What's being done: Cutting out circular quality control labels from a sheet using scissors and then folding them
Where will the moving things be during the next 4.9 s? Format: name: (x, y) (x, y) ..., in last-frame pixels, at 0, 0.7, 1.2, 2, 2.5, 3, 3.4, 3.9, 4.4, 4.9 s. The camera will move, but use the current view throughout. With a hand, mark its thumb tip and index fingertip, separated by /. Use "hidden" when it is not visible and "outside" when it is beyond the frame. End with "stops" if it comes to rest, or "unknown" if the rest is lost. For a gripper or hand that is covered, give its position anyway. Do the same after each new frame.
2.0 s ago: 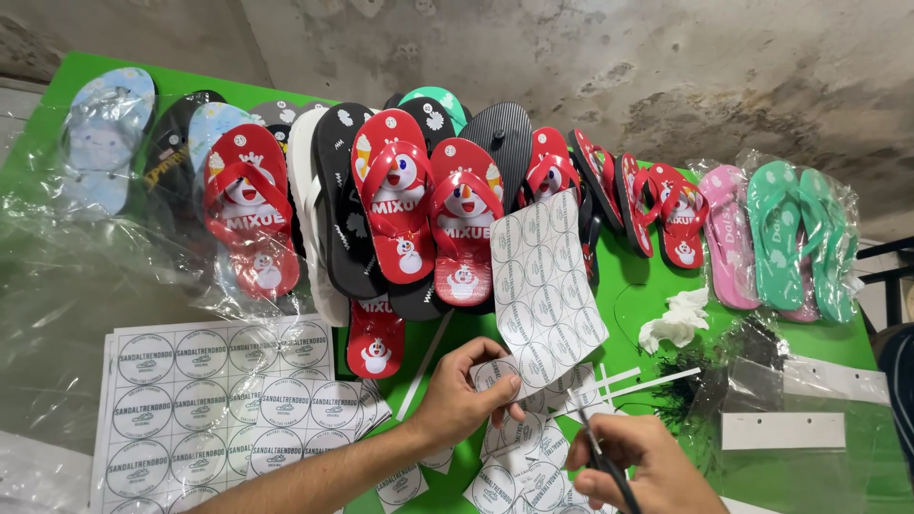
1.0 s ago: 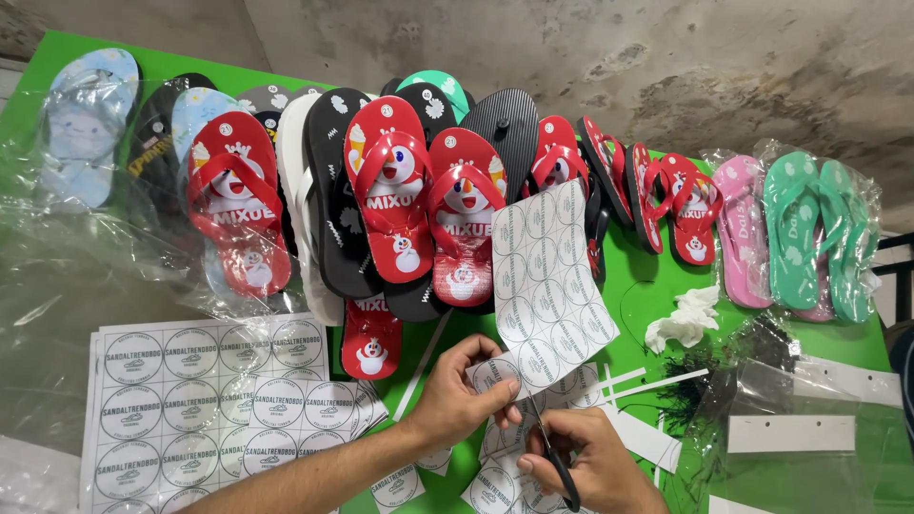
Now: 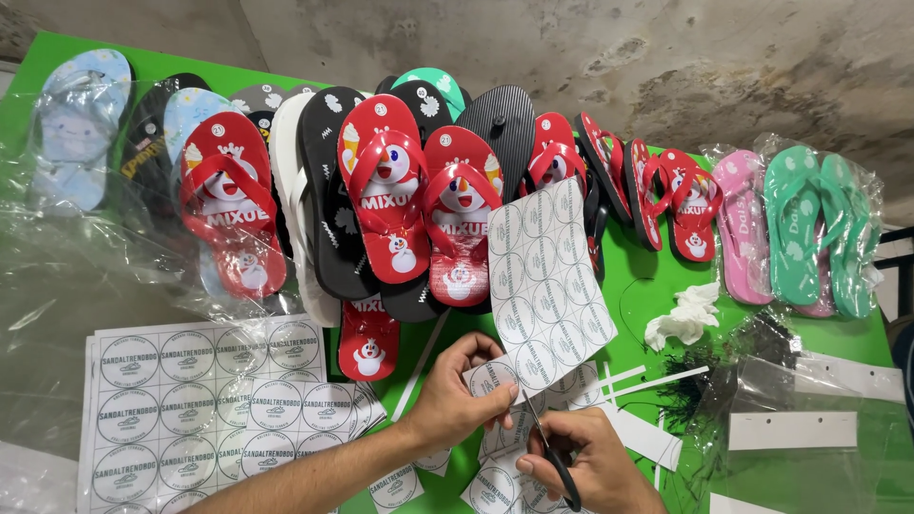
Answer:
single square label with round logo: (490, 377) (491, 380) (493, 384) (499, 391) (501, 393) (504, 398) stops
left hand: (519, 386)/(500, 367) (519, 388)/(503, 364) (524, 393)/(505, 366) (528, 401)/(520, 365) (529, 404)/(524, 366) (530, 408)/(529, 363) stops
right hand: (515, 459)/(544, 468) (514, 459)/(543, 465) (516, 460)/(542, 465) (518, 460)/(541, 463) (520, 460)/(545, 463) (521, 461)/(550, 465) (522, 461)/(548, 464) (522, 464)/(543, 464) (522, 463)/(534, 464) (525, 465)/(523, 453)

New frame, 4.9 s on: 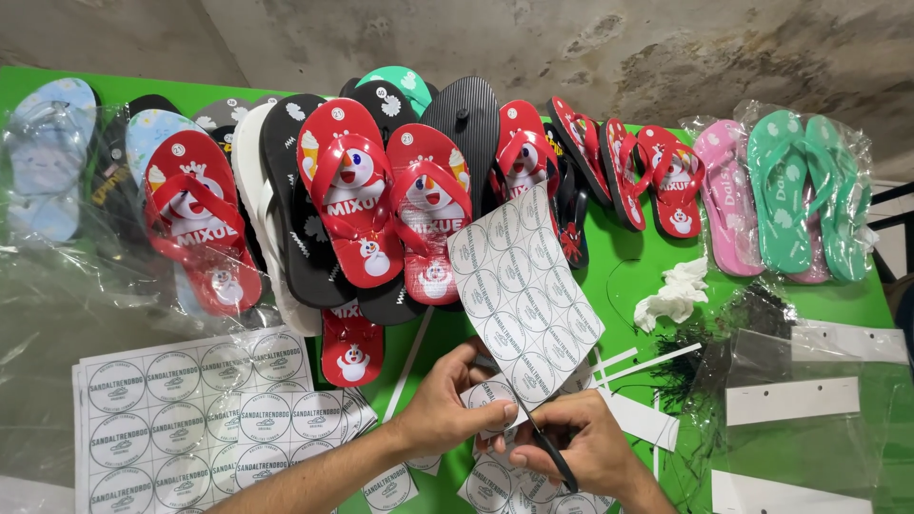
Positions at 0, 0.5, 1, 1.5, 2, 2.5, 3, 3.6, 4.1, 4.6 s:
black-handled scissors: (541, 438) (541, 439) (541, 439) (545, 445) (568, 461) (559, 460) (561, 460) (564, 450) (644, 402) (629, 421)
partly cut sheet of round labels: (523, 290) (519, 290) (519, 291) (519, 292) (503, 320) (529, 382) (536, 400) (550, 397) (617, 419) (554, 431)
single square label with round logo: (490, 397) (490, 399) (491, 398) (490, 401) (473, 448) (519, 489) hidden hidden hidden hidden
left hand: (516, 406)/(516, 360) (518, 409)/(519, 363) (519, 410)/(518, 370) (518, 411)/(518, 365) (483, 449)/(492, 443) (516, 469)/(523, 486) (481, 396)/(489, 367) (490, 348)/(518, 340) outside (431, 471)/(447, 465)
right hand: (508, 459)/(509, 447) (509, 461)/(518, 453) (504, 460)/(535, 458) (508, 468)/(534, 464) (525, 470)/(545, 461) (513, 480)/(535, 457) (532, 467)/(544, 465) (531, 455)/(547, 442) (614, 387)/(628, 379) (589, 434)/(619, 369)

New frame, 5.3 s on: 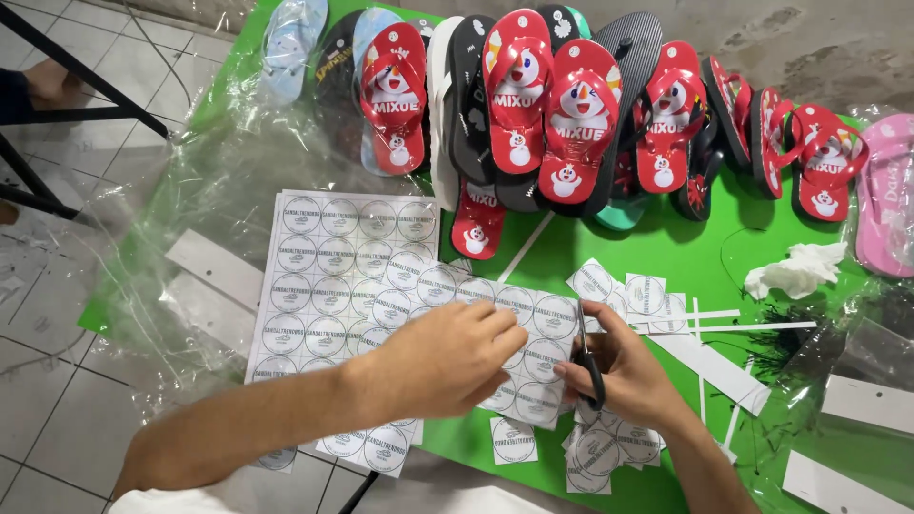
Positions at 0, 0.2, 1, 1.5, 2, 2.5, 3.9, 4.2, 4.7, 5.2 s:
black-handled scissors: (586, 360) (573, 371) (591, 360) (581, 357) (476, 321) (420, 327) (413, 328) (408, 322) (387, 351) (387, 351)
partly cut sheet of round labels: (493, 340) (455, 344) (417, 325) (421, 327) (421, 327) (397, 317) (354, 303) (356, 310) stops
small stack of cut labels: hidden hidden hidden hidden hidden hidden (576, 367) (570, 388) (582, 424) (559, 429)
left hand: (505, 377)/(504, 351) (516, 428)/(519, 346) (501, 368)/(508, 305) (588, 347)/(579, 373) (489, 323)/(479, 338) (471, 362)/(416, 322) (417, 342)/(418, 319) (413, 338)/(410, 316) (557, 458)/(552, 420) (550, 433)/(538, 428)
right hand: (559, 369)/(569, 315) (550, 388)/(546, 320) (564, 389)/(609, 352) (569, 374)/(602, 389) (603, 400)/(626, 407) (861, 486)/(900, 485) (569, 398)/(596, 354) (580, 403)/(584, 382) (582, 440)/(602, 412) (620, 431)/(618, 426)

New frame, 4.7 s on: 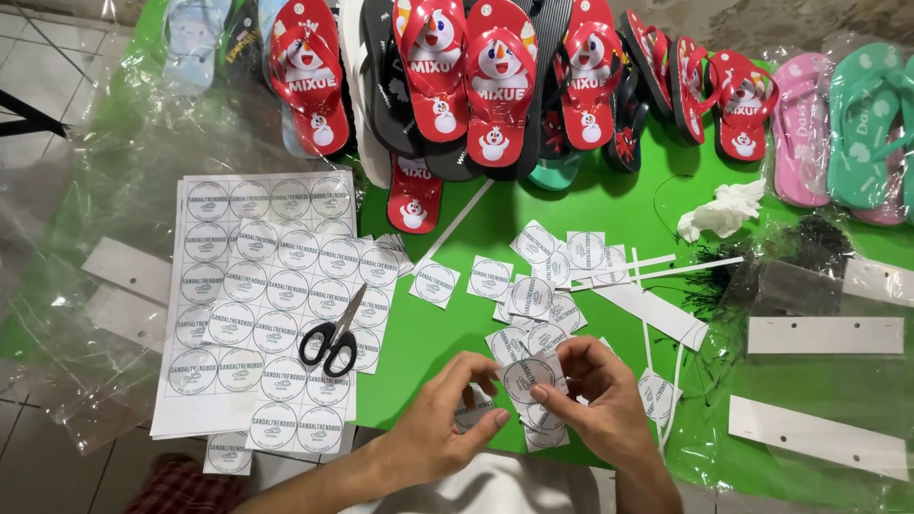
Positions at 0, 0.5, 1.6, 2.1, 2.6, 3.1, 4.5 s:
small stack of cut labels: (533, 378) (510, 385) (492, 377) (492, 380) (502, 386) (505, 398) (502, 411)
left hand: (506, 412)/(502, 377) (501, 390)/(489, 388) (486, 383)/(478, 370) (493, 389)/(490, 375) (499, 402)/(501, 376) (500, 413)/(500, 397) (492, 421)/(506, 405)
right hand: (534, 393)/(552, 364) (567, 379)/(567, 375) (536, 390)/(549, 369) (556, 387)/(552, 375) (531, 398)/(546, 366) (522, 407)/(543, 370) (524, 416)/(524, 412)

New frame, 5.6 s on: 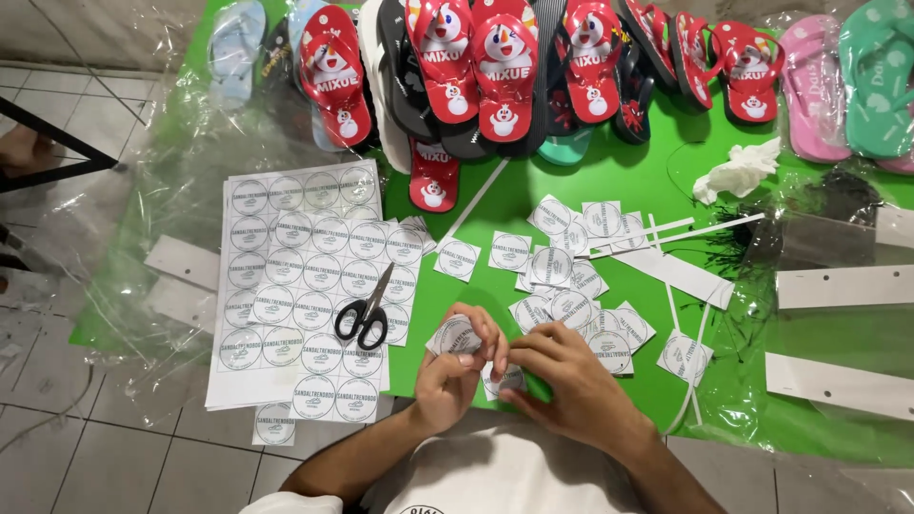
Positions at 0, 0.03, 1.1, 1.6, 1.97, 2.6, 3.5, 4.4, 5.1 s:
small stack of cut labels: (456, 337) (454, 337) (521, 381) (510, 368) (518, 368) (518, 362) (501, 349) (519, 373) (507, 354)
left hand: (473, 363)/(479, 340) (471, 363)/(478, 339) (528, 349)/(556, 413) (510, 326)/(535, 374) (506, 326)/(556, 357) (514, 328)/(545, 361) (502, 321)/(528, 345) (520, 338)/(556, 346) (509, 325)/(540, 350)
right hand: (495, 399)/(500, 367) (493, 408)/(495, 366) (546, 378)/(539, 376) (525, 391)/(525, 355) (507, 391)/(516, 352) (542, 394)/(551, 346) (577, 368)/(585, 364) (508, 396)/(520, 364) (593, 358)/(599, 314)

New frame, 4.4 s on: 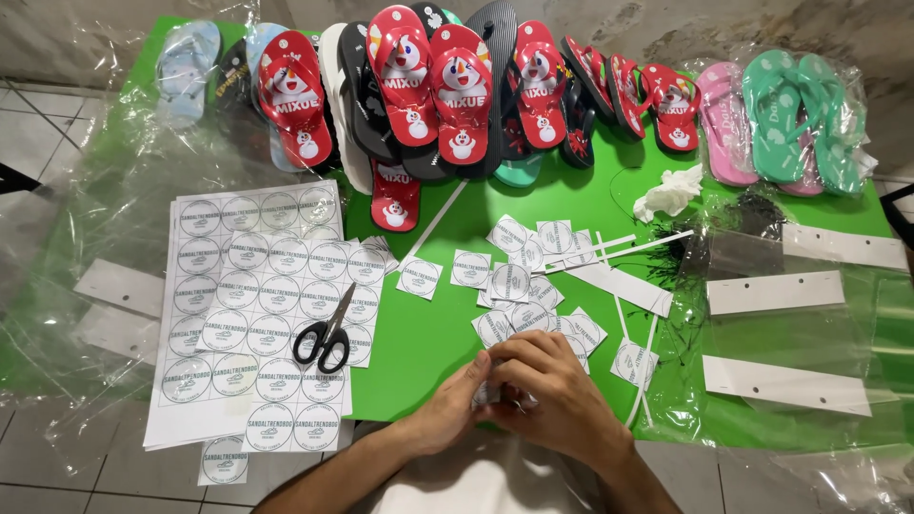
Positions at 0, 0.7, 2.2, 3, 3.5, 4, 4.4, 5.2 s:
small stack of cut labels: (486, 388) (474, 370) (453, 372) (470, 369) (461, 369) (465, 370) (481, 388) (472, 373)
single square label with round logo: (510, 281) (510, 281) (510, 281) (519, 292) (517, 374) (469, 373) hidden hidden
left hand: (485, 354)/(519, 361) (474, 341)/(505, 364) (415, 367)/(472, 348) (441, 346)/(467, 337) (443, 343)/(471, 342) (436, 339)/(492, 325) (465, 357)/(508, 345) (468, 344)/(495, 354)
right hand: (476, 412)/(486, 379) (555, 370)/(558, 327) (474, 407)/(471, 364) (530, 342)/(519, 304) (531, 381)/(543, 358) (460, 387)/(466, 371) (481, 395)/(481, 388) (585, 367)/(595, 356)

